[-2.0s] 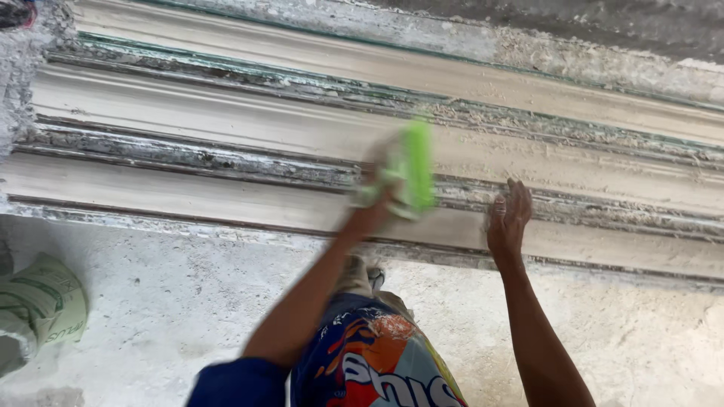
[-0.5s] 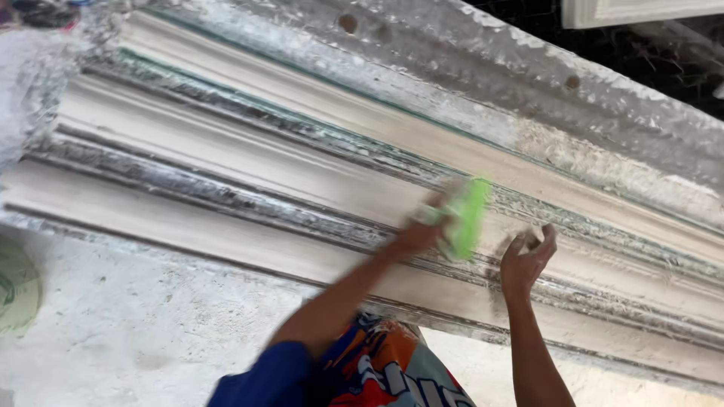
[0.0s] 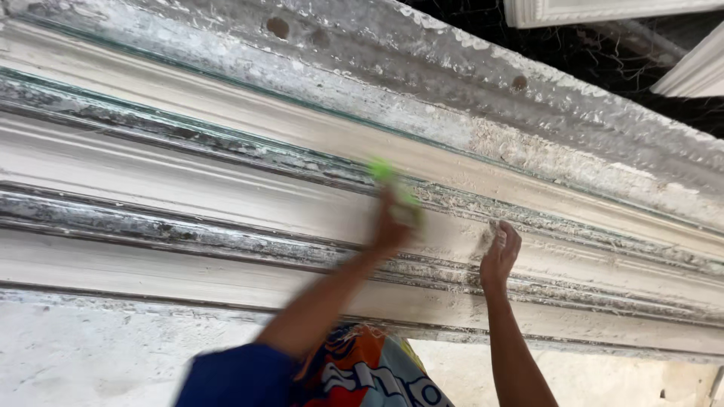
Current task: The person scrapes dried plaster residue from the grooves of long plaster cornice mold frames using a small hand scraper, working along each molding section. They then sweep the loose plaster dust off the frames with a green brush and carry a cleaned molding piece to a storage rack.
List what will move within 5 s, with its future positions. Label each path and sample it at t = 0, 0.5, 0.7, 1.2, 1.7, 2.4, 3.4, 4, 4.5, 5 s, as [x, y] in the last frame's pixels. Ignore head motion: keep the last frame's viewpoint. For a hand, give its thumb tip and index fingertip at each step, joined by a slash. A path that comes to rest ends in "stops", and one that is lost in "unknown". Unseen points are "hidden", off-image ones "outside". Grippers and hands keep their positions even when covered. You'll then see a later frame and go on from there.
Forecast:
green scrub brush: [396, 190] [253, 130] [396, 194] [324, 157] [479, 150] [388, 83] [491, 151] [354, 142] [495, 176] [535, 246]
left hand: [416, 203]/[395, 169] [234, 142]/[218, 122] [384, 194]/[366, 168] [348, 174]/[318, 153] [442, 168]/[444, 129] [388, 90]/[368, 65] [491, 159]/[475, 127] [370, 146]/[337, 117] [483, 186]/[470, 153] [533, 232]/[521, 204]
right hand: [501, 233]/[502, 222] [528, 249]/[518, 250] [541, 254]/[535, 245] [543, 231]/[552, 216] [543, 233]/[557, 218] [547, 220]/[565, 202] [568, 245]/[585, 229] [568, 237]/[580, 224] [593, 246]/[594, 239] [547, 219]/[540, 207]

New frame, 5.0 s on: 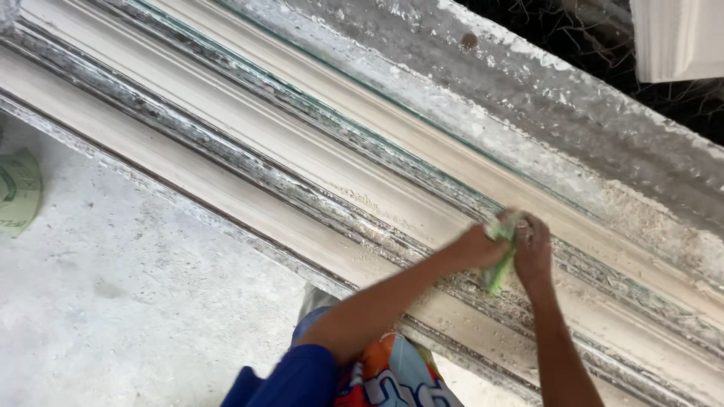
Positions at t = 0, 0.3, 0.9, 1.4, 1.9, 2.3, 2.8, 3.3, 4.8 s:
green scrub brush: [500, 253] [227, 134] [235, 149] [334, 200] [451, 359] [246, 234] [478, 343] outside [439, 240]
left hand: [497, 233]/[497, 206] [240, 151]/[231, 122] [260, 165]/[265, 142] [310, 202]/[310, 179] [449, 347]/[454, 317] [260, 242]/[238, 221] [459, 354]/[448, 311] outside/[530, 378] [432, 252]/[419, 212]
right hand: [527, 233]/[525, 221] [514, 269]/[511, 266] [506, 303]/[518, 291] [503, 342]/[511, 343] [480, 347]/[446, 335] [501, 395]/[491, 381] [552, 399]/[529, 381] [560, 400]/[533, 384] [581, 352]/[596, 337]

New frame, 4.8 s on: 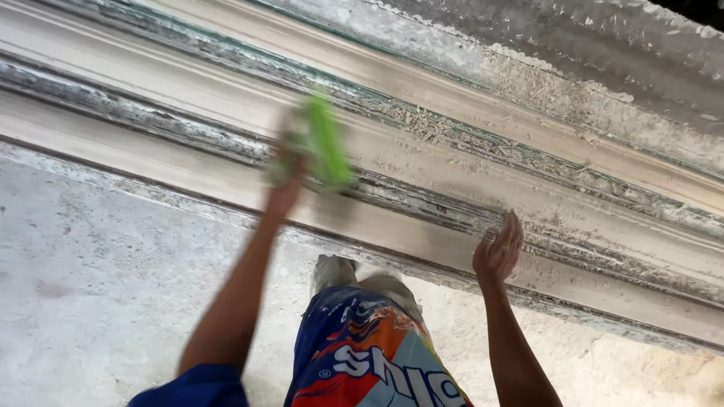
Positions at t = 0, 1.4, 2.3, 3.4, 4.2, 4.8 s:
green scrub brush: [322, 141] [317, 72] [407, 132] [392, 80] [433, 91] [410, 64]
left hand: [314, 154]/[296, 116] [309, 74]/[302, 61] [405, 126]/[382, 103] [412, 95]/[383, 72] [433, 73]/[406, 53] [420, 50]/[385, 29]
right hand: [493, 228]/[506, 212] [489, 238]/[499, 223] [583, 232]/[576, 226] [586, 202]/[597, 187] [593, 200]/[616, 182] [626, 216]/[639, 200]

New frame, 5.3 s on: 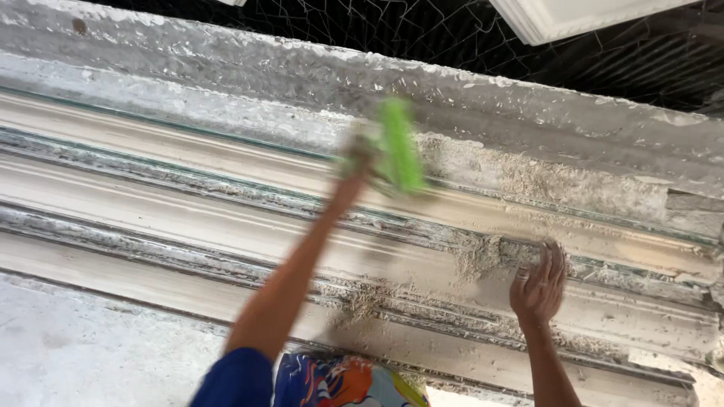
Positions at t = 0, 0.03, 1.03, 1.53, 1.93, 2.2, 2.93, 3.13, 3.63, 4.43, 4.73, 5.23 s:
green scrub brush: [396, 147] [355, 127] [224, 196] [361, 251] [377, 297] [422, 319] [435, 313] [261, 266] [384, 282] [219, 306] [463, 386] [345, 343]
left hand: [369, 138]/[367, 113] [338, 126]/[337, 107] [234, 200]/[210, 179] [343, 255]/[335, 218] [375, 297]/[361, 265] [406, 317]/[399, 272] [413, 309]/[404, 265] [290, 272]/[257, 242] [369, 287]/[344, 254] [234, 321]/[220, 303] [455, 400]/[443, 357] [350, 350]/[320, 330]
right hand: [530, 260]/[543, 243] [529, 261]/[542, 243] [498, 276]/[492, 268] [509, 297]/[507, 294] [488, 345]/[501, 327] [525, 355]/[545, 338] [503, 344]/[510, 328] [535, 364]/[529, 359] [554, 361]/[545, 350] [545, 397]/[525, 380] [545, 389]/[513, 373] [601, 393]/[577, 387]

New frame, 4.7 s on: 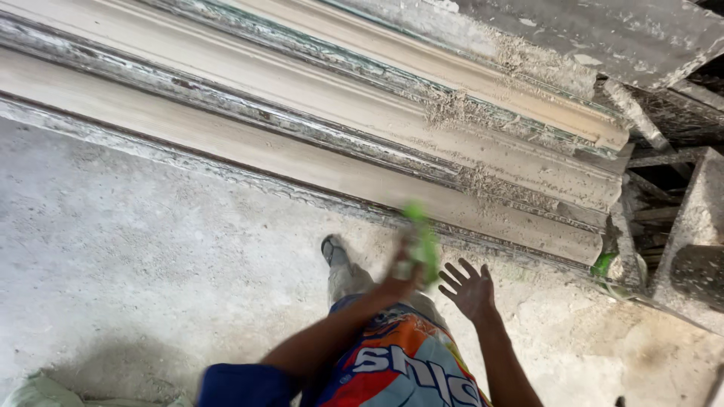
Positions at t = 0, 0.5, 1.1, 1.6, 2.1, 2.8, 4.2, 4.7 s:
green scrub brush: [420, 243] [315, 199] [433, 200] [540, 245] [552, 233] [513, 217] [588, 256] [575, 274]
left hand: [413, 254]/[404, 221] [319, 201]/[291, 185] [435, 211]/[401, 186] [533, 240]/[527, 215] [553, 225]/[527, 189] [505, 202]/[493, 176] [588, 243]/[591, 226] [567, 285]/[574, 251]
right hand: [485, 265]/[459, 260] [527, 273]/[508, 276] [590, 268]/[569, 257] [590, 242]/[572, 236] [589, 219]/[567, 220] [592, 213]/[568, 204] [605, 218]/[585, 209] [583, 254]/[542, 247]

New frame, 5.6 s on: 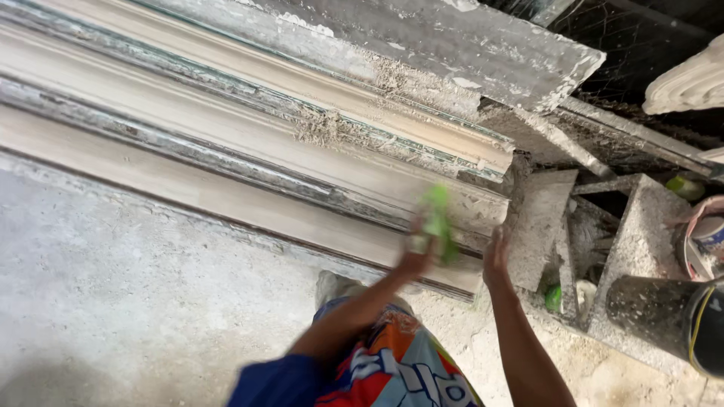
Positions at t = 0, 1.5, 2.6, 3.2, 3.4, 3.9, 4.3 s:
green scrub brush: [438, 224] [425, 188] [466, 193] [501, 196] [392, 161] [483, 208] [514, 225]
left hand: [437, 226]/[426, 199] [410, 170]/[414, 139] [467, 185]/[457, 154] [508, 190]/[491, 152] [397, 164]/[371, 136] [473, 205]/[470, 172] [507, 235]/[509, 196]
right hand: [497, 221]/[502, 212] [511, 190]/[521, 191] [527, 186]/[516, 185] [529, 190]/[517, 190] [518, 204]/[514, 199] [518, 203]/[494, 200] [502, 207]/[498, 193]

